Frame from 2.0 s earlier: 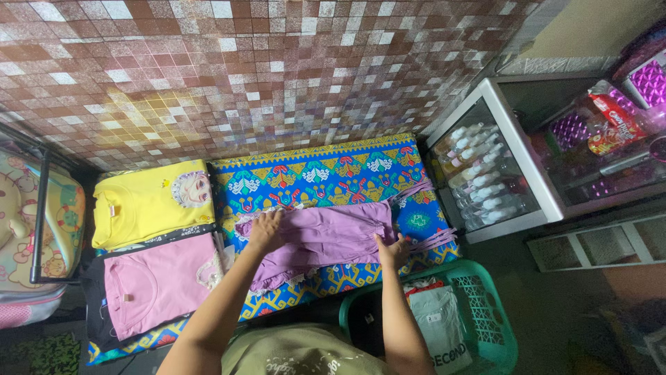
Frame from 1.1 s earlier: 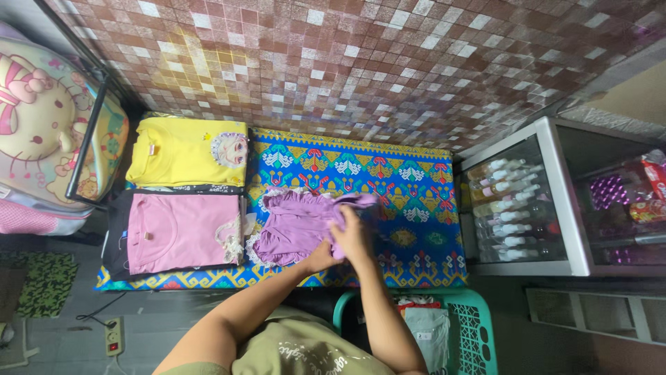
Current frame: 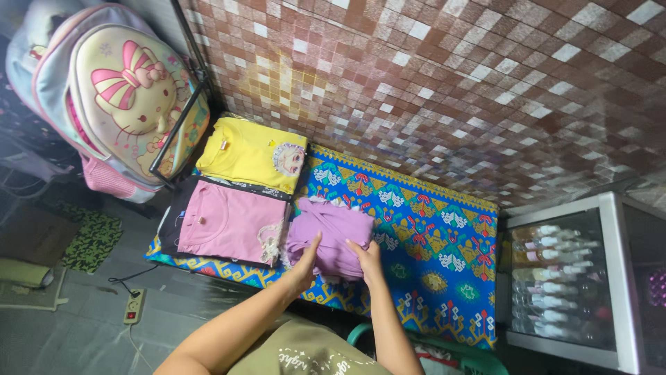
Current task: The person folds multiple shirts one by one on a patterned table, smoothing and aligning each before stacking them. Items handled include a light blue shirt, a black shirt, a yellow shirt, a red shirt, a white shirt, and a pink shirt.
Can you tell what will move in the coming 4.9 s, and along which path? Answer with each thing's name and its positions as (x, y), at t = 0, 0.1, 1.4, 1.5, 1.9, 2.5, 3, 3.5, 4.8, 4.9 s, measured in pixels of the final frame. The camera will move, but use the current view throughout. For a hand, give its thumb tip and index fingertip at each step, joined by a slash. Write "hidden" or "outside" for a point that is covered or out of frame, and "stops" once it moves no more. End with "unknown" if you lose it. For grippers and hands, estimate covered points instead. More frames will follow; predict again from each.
lilac ruffled top: (331, 237) (314, 225) (314, 236) stops
light blue 3SECOND T-shirt: (437, 365) (437, 365) (437, 365) (437, 365) outside (505, 351) (502, 373) outside outside outside
left hand: (317, 236)/(316, 244) (293, 212)/(327, 226) (331, 282)/(329, 281) (350, 290)/(349, 284) (348, 344)/(351, 341) (413, 341)/(432, 324) (410, 305)/(413, 294) (363, 361)/(357, 347) unknown
right hand: (345, 241)/(349, 233) (333, 252)/(337, 234) (417, 306)/(427, 303) (436, 341)/(449, 341) (430, 366)/(445, 359) (437, 350)/(441, 349) (440, 368)/(446, 346) outside outside outside

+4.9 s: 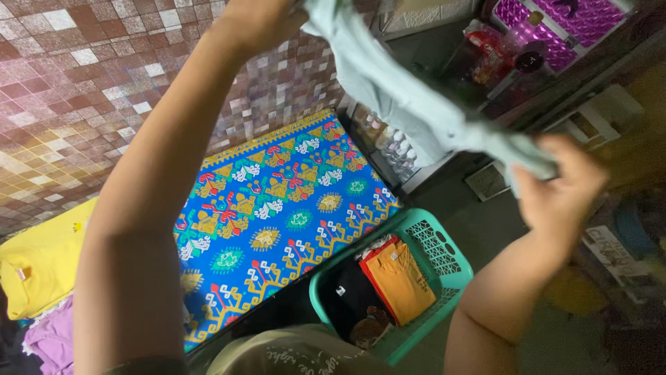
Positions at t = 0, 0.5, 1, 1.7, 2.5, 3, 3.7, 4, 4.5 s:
light blue 3SECOND T-shirt: (411, 99) (269, 206) (261, 204) (260, 95) (281, 210) (271, 202) (272, 185) (274, 186) (273, 194)
right hand: (514, 154)/(521, 148) (219, 299)/(205, 267) (332, 184)/(334, 184) (425, 70)/(417, 55) (388, 216)/(383, 206) (376, 172)/(374, 170) (273, 131)/(270, 126) (308, 122)/(311, 121) (361, 157)/(359, 149)

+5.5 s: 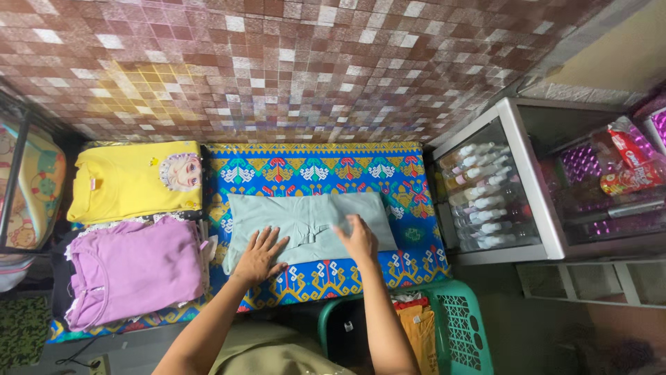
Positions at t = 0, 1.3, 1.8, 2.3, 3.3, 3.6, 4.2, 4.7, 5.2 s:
light blue 3SECOND T-shirt: (310, 226) (313, 231) (316, 231) (289, 227) (261, 238) (165, 220) (142, 264) (145, 247) (145, 247)
left hand: (287, 264)/(287, 237) (286, 271)/(288, 242) (284, 271)/(287, 242) (258, 249)/(261, 238) (163, 246)/(211, 232) (49, 273)/(77, 243) (81, 316)/(46, 329) (296, 304)/(306, 298) (323, 369)/(332, 364)
right hand: (345, 224)/(358, 217) (334, 225)/(341, 213) (378, 227)/(386, 219) (313, 222)/(318, 202) (238, 279)/(219, 273) (170, 264)/(138, 274) (187, 271)/(164, 277) (356, 302)/(360, 299) (353, 337)/(359, 329)

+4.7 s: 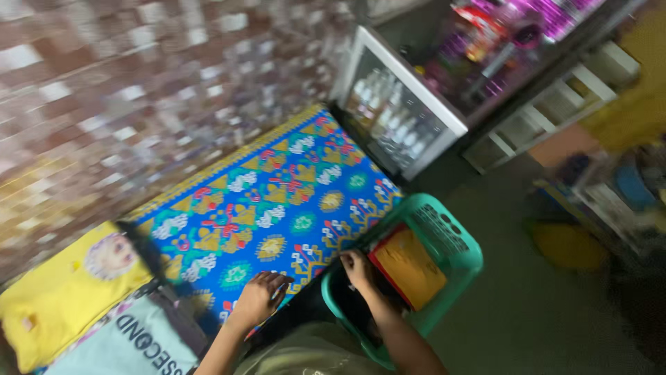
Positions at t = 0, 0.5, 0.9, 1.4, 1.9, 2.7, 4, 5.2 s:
black graphic T-shirt: (354, 307) (364, 292) (372, 283) (252, 336) (211, 273) (249, 207) (253, 209) (266, 225)
left hand: (283, 292)/(288, 282) (339, 325)/(344, 316) (326, 305)/(325, 275) (244, 329)/(223, 309) (97, 265)/(91, 224) (137, 203)/(145, 186) (197, 232)/(188, 227) (252, 300)/(242, 272)
right hand: (339, 257)/(341, 253) (360, 286)/(362, 277) (350, 310)/(353, 303) (292, 311)/(264, 256) (342, 150)/(345, 146) (221, 316)/(205, 293) (338, 197)/(342, 189) (230, 225)/(220, 211)

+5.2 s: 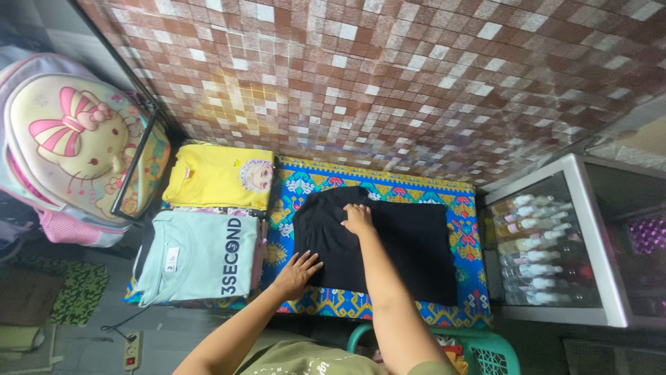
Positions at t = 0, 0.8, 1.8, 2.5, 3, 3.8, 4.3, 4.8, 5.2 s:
black graphic T-shirt: (369, 245) (371, 252) (363, 248) (366, 255) (367, 251) (364, 251) (331, 240) (336, 240) (328, 224)
left hand: (311, 287)/(322, 261) (312, 236)/(303, 239) (317, 202)/(310, 199) (312, 230)/(305, 228) (312, 245)/(304, 222) (373, 248)/(372, 236) (308, 225)/(302, 213) (326, 249)/(328, 230) (265, 207)/(299, 210)
right hand: (340, 220)/(343, 205) (353, 246)/(355, 236) (448, 231)/(448, 225) (363, 228)/(369, 223) (382, 236)/(402, 233) (423, 244)/(432, 234) (333, 233)/(345, 218) (361, 236)/(371, 231) (318, 256)/(307, 252)

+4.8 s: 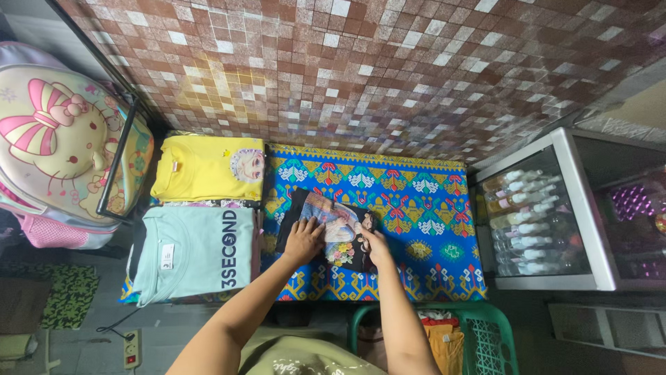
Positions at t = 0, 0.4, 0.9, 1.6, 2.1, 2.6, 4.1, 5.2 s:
black graphic T-shirt: (330, 231) (318, 217) (215, 152) (207, 168) stops
mustard yellow T-shirt: (444, 349) (444, 349) (444, 349) (444, 349) (444, 349) outside (295, 331) (582, 256)
left hand: (322, 242)/(322, 223) (257, 204)/(292, 205) (180, 168)/(189, 161) (227, 180)/(186, 167) (360, 330)/(375, 324) (362, 326)/(377, 321) (217, 315)/(237, 329) (489, 138)/(496, 135)
right hand: (356, 227)/(366, 221) (316, 251)/(304, 247) (264, 160)/(249, 158) (321, 215)/(321, 207) (422, 350)/(430, 350) (439, 334)/(444, 335) (294, 324)/(273, 291) (656, 274)/(663, 277)

